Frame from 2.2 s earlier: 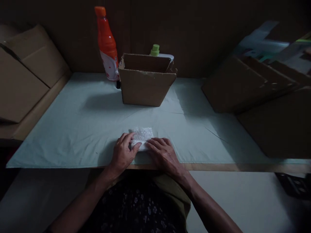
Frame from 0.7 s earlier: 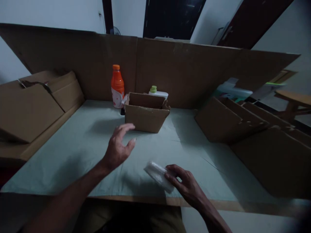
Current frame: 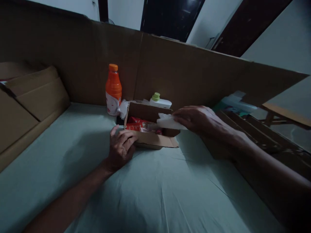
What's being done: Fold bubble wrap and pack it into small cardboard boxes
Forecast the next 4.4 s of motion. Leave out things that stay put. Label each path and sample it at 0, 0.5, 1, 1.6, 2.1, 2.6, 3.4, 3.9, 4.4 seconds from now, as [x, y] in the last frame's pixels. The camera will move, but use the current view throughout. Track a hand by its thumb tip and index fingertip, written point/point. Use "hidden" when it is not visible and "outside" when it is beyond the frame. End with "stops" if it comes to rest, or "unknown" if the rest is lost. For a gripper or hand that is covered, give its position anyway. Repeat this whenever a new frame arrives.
small open cardboard box with red packet: [151, 126] [148, 127] [151, 128] [150, 128] [149, 127] [149, 126] [149, 126] [118, 144] [79, 114]
bubble wrap piece: [170, 122] [143, 125] [138, 120] [133, 125] hidden hidden hidden hidden hidden
left hand: [132, 140]/[139, 138] [131, 142]/[139, 138] [132, 143]/[139, 140] [134, 142]/[139, 139] [132, 141]/[138, 138] [131, 140]/[139, 136] [137, 137]/[130, 121] [102, 179]/[87, 161] unknown
right hand: [175, 117]/[172, 118] [152, 124]/[149, 124] [147, 121]/[140, 118] [137, 126]/[139, 128] unknown

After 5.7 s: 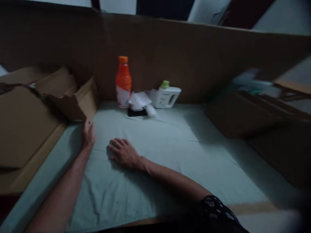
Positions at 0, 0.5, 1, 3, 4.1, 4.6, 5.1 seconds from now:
small open cardboard box with snack bag: [233, 115] [233, 115] [230, 128] hidden [146, 149] [167, 136] [170, 124]
bubble wrap strip: hidden hidden hidden [180, 118] [216, 149] [216, 149] [196, 150]
left hand: [93, 121]/[89, 119] [113, 145]/[107, 136] [122, 152]/[117, 147] unknown
right hand: [109, 159]/[107, 148] [242, 126]/[240, 119] [258, 136]/[255, 138] [193, 119]/[190, 117] [232, 179]/[223, 174] [181, 150]/[179, 139] [199, 152]/[197, 151]

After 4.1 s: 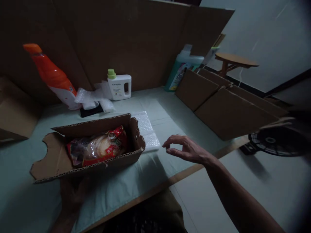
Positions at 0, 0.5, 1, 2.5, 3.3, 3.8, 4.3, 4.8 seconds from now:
small open cardboard box with snack bag: [90, 149] [101, 132] [102, 118] stops
bubble wrap strip: [147, 132] [147, 132] [145, 134] [146, 168] [128, 190] [124, 174] [122, 182] [122, 181]
left hand: [88, 173]/[80, 166] [95, 152]/[86, 144] [95, 154]/[82, 143] [134, 192]/[138, 172] [128, 212]/[133, 208] [120, 183]/[119, 166] [121, 189]/[117, 172] [119, 178]/[117, 164]
right hand: [166, 153]/[163, 150] [131, 138]/[128, 128] [152, 134]/[151, 134] [165, 182]/[155, 179] [119, 152]/[112, 151] [145, 174]/[139, 164] [136, 185]/[132, 184] [134, 180]/[128, 172]

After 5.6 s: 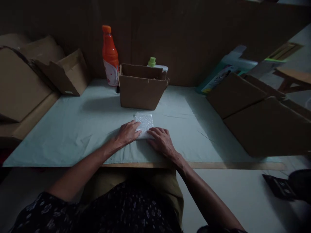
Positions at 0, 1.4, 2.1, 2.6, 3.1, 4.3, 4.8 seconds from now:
small open cardboard box with snack bag: [142, 87] [142, 87] [142, 87] [142, 87] [142, 87] [142, 105] [137, 106]
bubble wrap strip: [144, 125] [143, 125] [143, 127] [144, 127] [142, 128] [200, 123] [157, 113]
left hand: [140, 131]/[142, 125] [138, 132]/[143, 125] [138, 133]/[143, 125] [138, 130]/[143, 124] [133, 131]/[132, 129] [121, 112]/[132, 110] [119, 119]/[129, 115]

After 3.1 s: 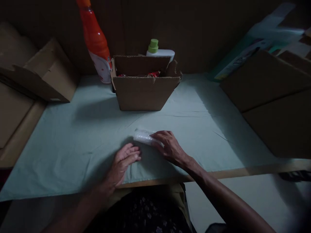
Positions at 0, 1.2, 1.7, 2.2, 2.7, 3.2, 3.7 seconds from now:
small open cardboard box with snack bag: [145, 84] [146, 117] [140, 121] [142, 115] [163, 100] [37, 126] [11, 117]
bubble wrap strip: [147, 138] [230, 142] [168, 130] [165, 119] hidden hidden hidden
left hand: [137, 150]/[136, 142] [119, 137]/[134, 132] [117, 147]/[130, 141] [110, 140]/[92, 121] [138, 131]/[124, 111] [59, 153]/[26, 154] [54, 140]/[20, 142]
right hand: [152, 143]/[148, 138] [241, 142]/[229, 134] [161, 130]/[172, 130] [223, 120]/[214, 116] [170, 116]/[172, 110] [76, 120]/[75, 105] [65, 129]/[57, 114]

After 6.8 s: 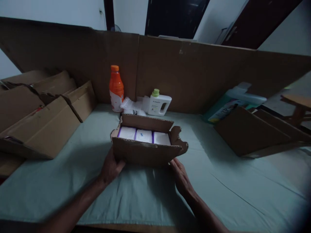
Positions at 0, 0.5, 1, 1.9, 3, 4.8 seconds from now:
small open cardboard box with tissue packs: [146, 142] [141, 140] [140, 139] [136, 137] [143, 128] [143, 128]
bubble wrap strip: hidden [135, 106] [140, 101] [190, 151] [185, 170] [156, 178]
left hand: [125, 159]/[122, 146] [120, 158]/[114, 144] unknown
right hand: [170, 157]/[163, 155] [146, 113]/[145, 112] [150, 103]/[148, 103] [157, 158]/[156, 142] [174, 170]/[168, 167] [174, 162]/[174, 152]

